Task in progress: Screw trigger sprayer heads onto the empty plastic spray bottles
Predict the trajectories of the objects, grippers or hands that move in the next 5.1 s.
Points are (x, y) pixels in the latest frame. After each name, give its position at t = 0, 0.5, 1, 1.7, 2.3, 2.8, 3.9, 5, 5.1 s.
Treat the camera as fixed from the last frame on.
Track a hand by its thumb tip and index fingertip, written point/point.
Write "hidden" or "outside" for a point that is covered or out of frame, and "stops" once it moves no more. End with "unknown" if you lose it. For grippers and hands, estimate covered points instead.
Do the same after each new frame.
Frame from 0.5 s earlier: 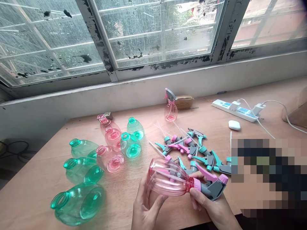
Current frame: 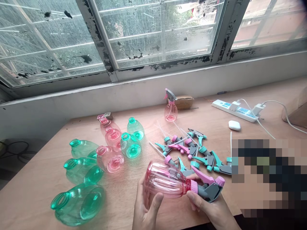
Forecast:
left hand: (160, 189)/(151, 169) (161, 190)/(151, 168) (161, 189)/(151, 168) (167, 195)/(154, 174) (162, 190)/(152, 170) (167, 191)/(153, 171) (163, 190)/(154, 172) stops
right hand: (187, 190)/(185, 181) (188, 188)/(185, 182) (188, 187)/(185, 180) (192, 185)/(191, 178) (191, 185)/(189, 177) (191, 185)/(187, 179) stops

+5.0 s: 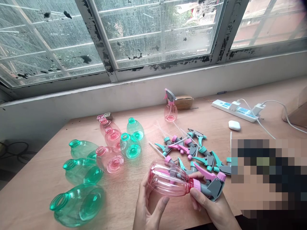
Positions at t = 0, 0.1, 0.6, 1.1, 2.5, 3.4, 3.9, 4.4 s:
pink translucent bottle: (169, 180) (169, 179) (169, 179) (169, 180) (172, 180) (165, 197) (170, 204) (201, 163)
pink and grey trigger sprayer head: (211, 187) (211, 187) (211, 187) (211, 187) (215, 187) (207, 192) (211, 189) (270, 164)
left hand: (164, 193)/(154, 172) (163, 192)/(153, 172) (161, 190)/(153, 172) (161, 191)/(153, 171) (164, 192)/(151, 172) (161, 206)/(147, 176) (173, 225)/(151, 183) (156, 201)/(146, 171)
right hand: (190, 187)/(188, 178) (190, 187)/(188, 178) (190, 186)/(188, 178) (190, 188)/(188, 179) (197, 181)/(192, 187) (193, 187)/(186, 189) (196, 181)/(192, 187) (248, 168)/(244, 169)

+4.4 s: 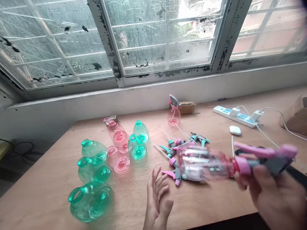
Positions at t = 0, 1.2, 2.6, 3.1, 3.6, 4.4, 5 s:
pink translucent bottle: (205, 164) (189, 119) stops
pink and grey trigger sprayer head: (268, 161) (191, 103) stops
green translucent bottle: (91, 201) (91, 201) (164, 179) (168, 180) (172, 183) (170, 183) (171, 176)
teal and grey trigger sprayer head: (193, 174) (193, 174) (257, 183) (245, 178) (214, 179) (212, 195) (211, 195)
left hand: (165, 197)/(154, 170) (171, 194)/(169, 179) (163, 189)/(158, 171) (163, 192)/(165, 172) (163, 190)/(162, 175) (168, 187)/(151, 169) (166, 186)/(153, 170)
right hand: (249, 166)/(246, 168) (217, 159)/(221, 153) (275, 193)/(245, 174) (262, 175)/(240, 168) (199, 185)/(195, 177) (190, 193)/(190, 187) (189, 191)/(189, 183)

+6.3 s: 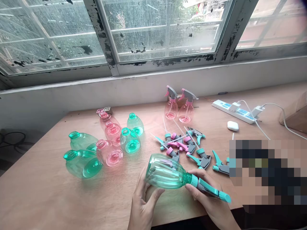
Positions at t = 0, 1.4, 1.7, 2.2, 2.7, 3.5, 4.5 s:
teal and grey trigger sprayer head: (209, 188) (211, 187) (210, 189) (216, 184) (215, 188) (210, 193) (207, 189)
left hand: (162, 184)/(153, 164) (166, 190)/(155, 165) (165, 191)/(149, 163) (166, 193)/(154, 166) (164, 187)/(155, 166) (167, 194)/(148, 165) (165, 188)/(150, 164)
right hand: (186, 183)/(186, 177) (189, 186)/(188, 181) (186, 188)/(187, 183) (195, 182)/(192, 177) (192, 184)/(189, 181) (186, 190)/(186, 184) (185, 188)/(185, 183)

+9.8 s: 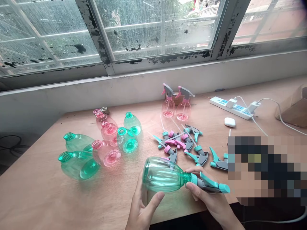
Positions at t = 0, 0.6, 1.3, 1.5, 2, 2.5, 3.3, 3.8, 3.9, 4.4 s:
teal and grey trigger sprayer head: (209, 184) (206, 186) (206, 188) (208, 185) (205, 189) (208, 186) (204, 188) (207, 186) (205, 187) (208, 186)
right hand: (186, 182)/(185, 177) (183, 183)/(183, 178) (183, 186)/(182, 179) (186, 183)/(184, 178) (182, 186)/(182, 179) (185, 183)/(183, 179) (182, 187)/(181, 179) (184, 185)/(183, 179) (183, 186)/(182, 179) (185, 183)/(184, 178)

